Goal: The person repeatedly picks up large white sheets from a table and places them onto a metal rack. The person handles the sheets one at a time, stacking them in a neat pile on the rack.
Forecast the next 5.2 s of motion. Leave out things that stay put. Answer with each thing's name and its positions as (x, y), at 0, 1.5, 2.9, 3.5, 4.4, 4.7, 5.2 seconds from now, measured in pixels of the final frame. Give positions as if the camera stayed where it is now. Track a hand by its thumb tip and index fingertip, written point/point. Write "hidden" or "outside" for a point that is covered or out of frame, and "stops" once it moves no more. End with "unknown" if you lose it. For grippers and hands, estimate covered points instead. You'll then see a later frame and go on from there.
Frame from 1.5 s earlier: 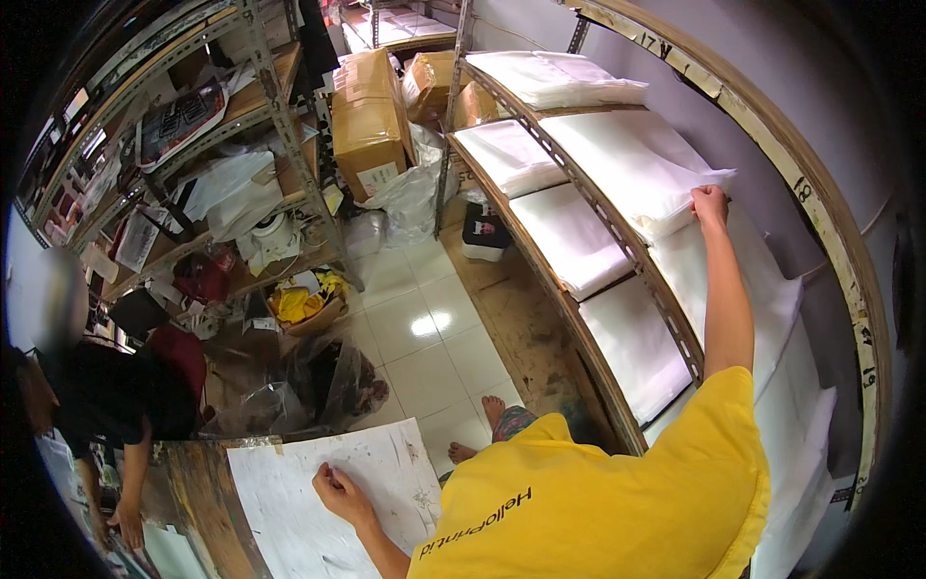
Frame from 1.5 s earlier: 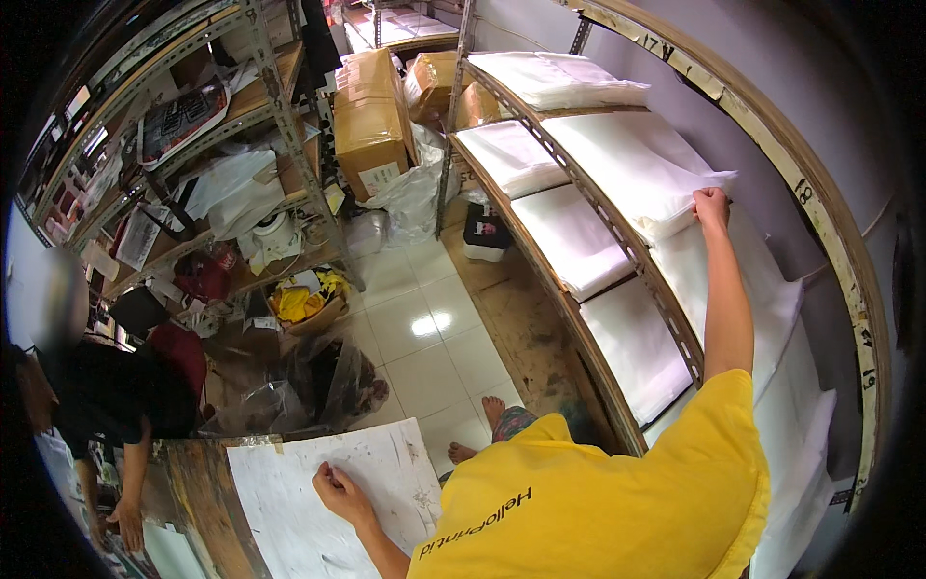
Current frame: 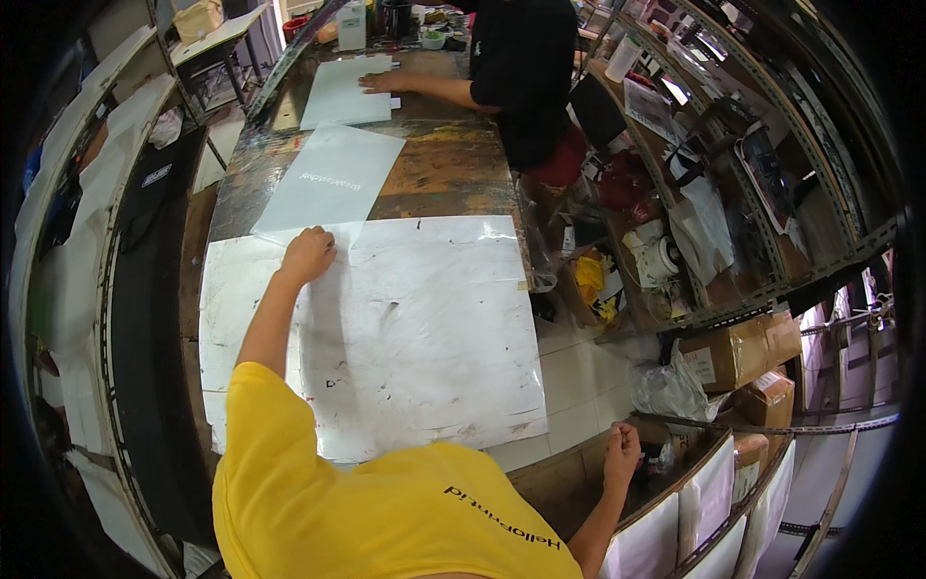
translucent white plastic sheet: (330, 182) (755, 411) (743, 530) hidden hidden hidden (772, 510)
translucent white plastic sheet: (344, 91) (344, 91) (344, 91) (344, 91) (344, 91) (368, 162) (406, 200)
left hand: (332, 256)/(331, 243) (522, 335)/(520, 309) (502, 336)/(500, 315) (534, 356)/(529, 342) (354, 254)/(341, 227) (344, 232)/(340, 223) (447, 258)/(436, 258)
right hand: (616, 429)/(612, 428) (779, 417)/(778, 409) outside (789, 406)/(788, 404) (617, 398)/(614, 397) (620, 422)/(618, 421) (587, 404)/(583, 398)

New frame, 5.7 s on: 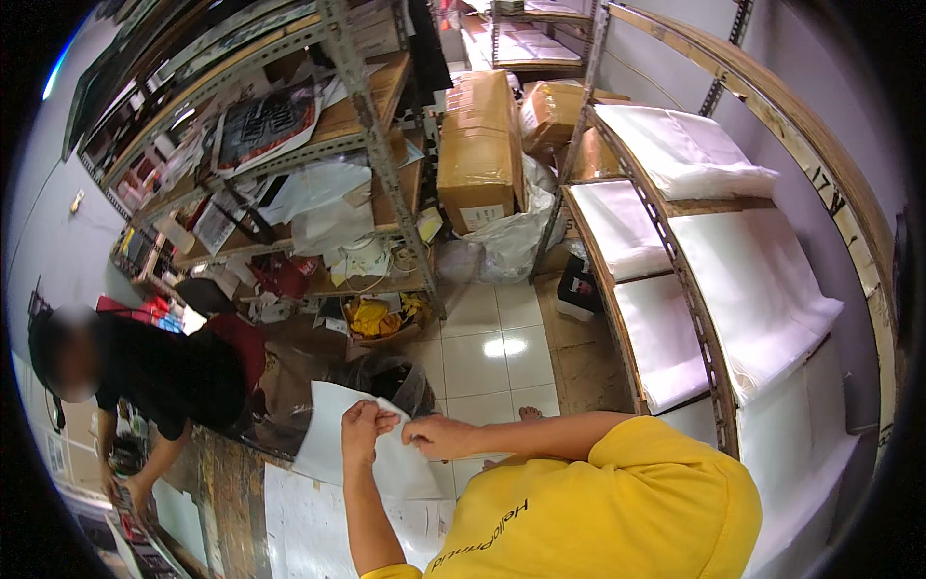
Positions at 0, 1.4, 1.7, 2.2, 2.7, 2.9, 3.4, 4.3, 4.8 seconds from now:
translucent white plastic sheet: (362, 441) (674, 146) (670, 152) hidden hidden hidden hidden hidden hidden
left hand: (372, 402)/(381, 408) (342, 464)/(351, 465) (336, 479)/(344, 480) (350, 523)/(352, 522) (371, 557)/(354, 563) stops
right hand: (415, 443)/(406, 438) (725, 165)/(727, 166) (711, 171)/(712, 172) (630, 99)/(630, 95) (492, 395)/(489, 392) (473, 431)/(472, 431) (477, 404)/(480, 403) (498, 426)/(500, 424) (496, 419)/(498, 418)

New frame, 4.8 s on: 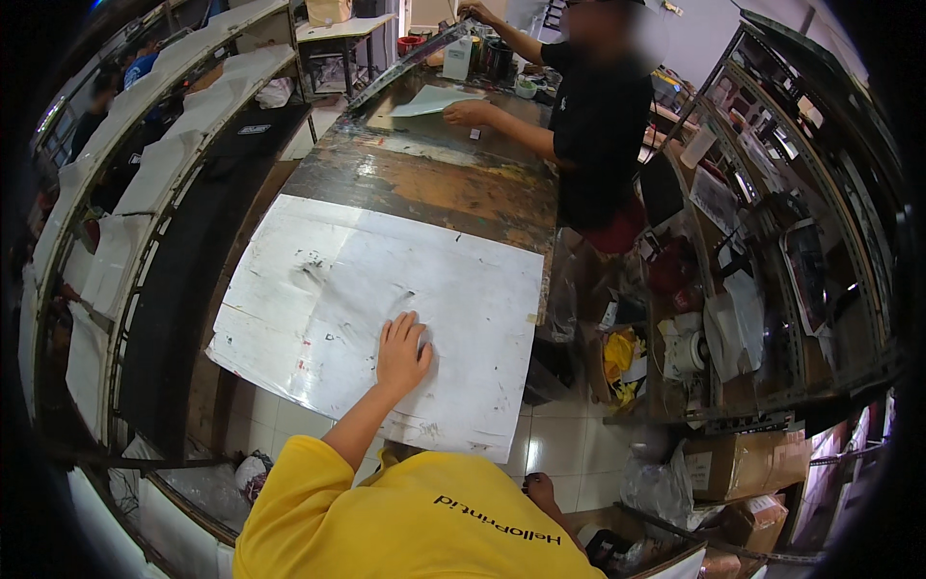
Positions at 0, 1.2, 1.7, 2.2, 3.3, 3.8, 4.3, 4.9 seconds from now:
translucent white plastic sheet: (431, 101) (556, 353) (665, 509) (682, 578) outside outside hidden hidden
left hand: (426, 345)/(421, 326) (569, 385)/(570, 375) (593, 461)/(591, 455) (477, 487)/(474, 480) (462, 483)/(458, 476) (450, 499)/(446, 491) (287, 466)/(285, 467) (214, 454)/(218, 454)
right hand: (528, 477)/(526, 477) (546, 437)/(552, 435) (634, 517)/(634, 517) outside outside (633, 564)/(637, 561) (477, 345)/(476, 335) (224, 345)/(219, 338)

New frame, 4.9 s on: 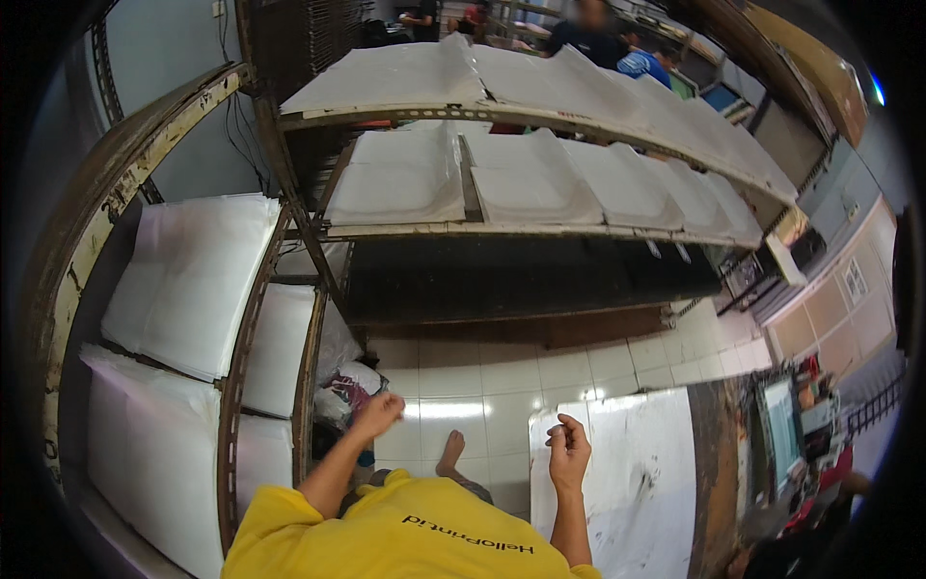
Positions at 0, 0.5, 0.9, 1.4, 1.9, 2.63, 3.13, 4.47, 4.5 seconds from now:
thick stack of white plastic sheets: (388, 83) (388, 83) (388, 83) (388, 83) (378, 82) (387, 98) (385, 103) (418, 58) (419, 60)
left hand: (403, 403)/(403, 403) (395, 94)/(396, 87) (403, 93)/(391, 84) (408, 105)/(402, 91) (390, 105)/(384, 100) (369, 111)/(370, 105) (371, 126)/(379, 104) (369, 67)/(365, 70) (370, 69)/(365, 73)
right hand: (559, 430)/(562, 418) (539, 249)/(540, 227) (429, 120)/(420, 85) (425, 127)/(420, 88) (427, 98)/(425, 89) (459, 71)/(491, 71) (444, 70)/(462, 74) (452, 31)/(462, 25) (454, 35)/(464, 27)

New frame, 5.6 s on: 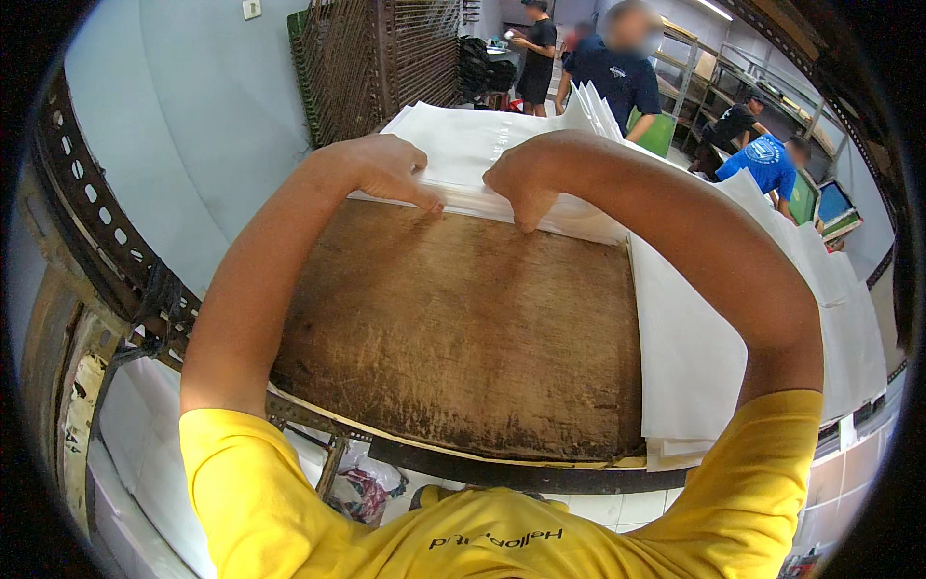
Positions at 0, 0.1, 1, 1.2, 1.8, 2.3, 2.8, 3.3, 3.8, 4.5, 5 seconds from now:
thick stack of white plastic sheets: (485, 156) (484, 157) (503, 136) (468, 118) (454, 142) (454, 133) (469, 143) (477, 155) (482, 120) (401, 185) hidden
left hand: (435, 208)/(411, 169) (439, 209)/(413, 168) (425, 105)/(426, 82) (358, 65)/(333, 10) (322, 187)/(306, 160) (325, 162)/(309, 138) (314, 199)/(305, 175) (317, 194)/(306, 164) (262, 72)/(263, 67) (90, 69)/(113, 48) unknown
right hand: (533, 227)/(511, 191) (533, 224)/(509, 191) (561, 128)/(547, 105) (575, 71)/(562, 43) (567, 47)/(545, 7) (602, 31)/(588, 4) (598, 51)/outside (643, 75)/(584, 9) (694, 81)/(686, 48) (770, 377)/(778, 306) outside/(503, 543)

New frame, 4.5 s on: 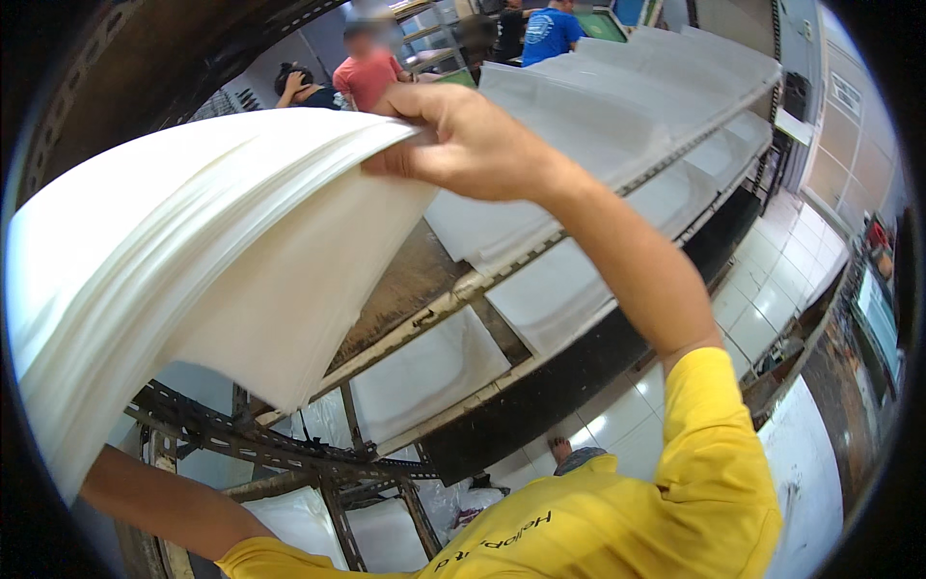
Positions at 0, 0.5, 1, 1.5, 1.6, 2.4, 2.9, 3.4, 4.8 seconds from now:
thick stack of white plastic sheets: (231, 253) (277, 423) (496, 351) (565, 337) (569, 330) (394, 252) (329, 258) (364, 246) (336, 278)
right hand: (369, 171)/(371, 144) (537, 513)/(482, 419) (657, 382)/(562, 356) (705, 372)/(617, 350) (697, 365)/(621, 346) (493, 135)/(476, 118) (350, 158)/(349, 160) (362, 174)/(365, 179) (317, 208)/(326, 207)

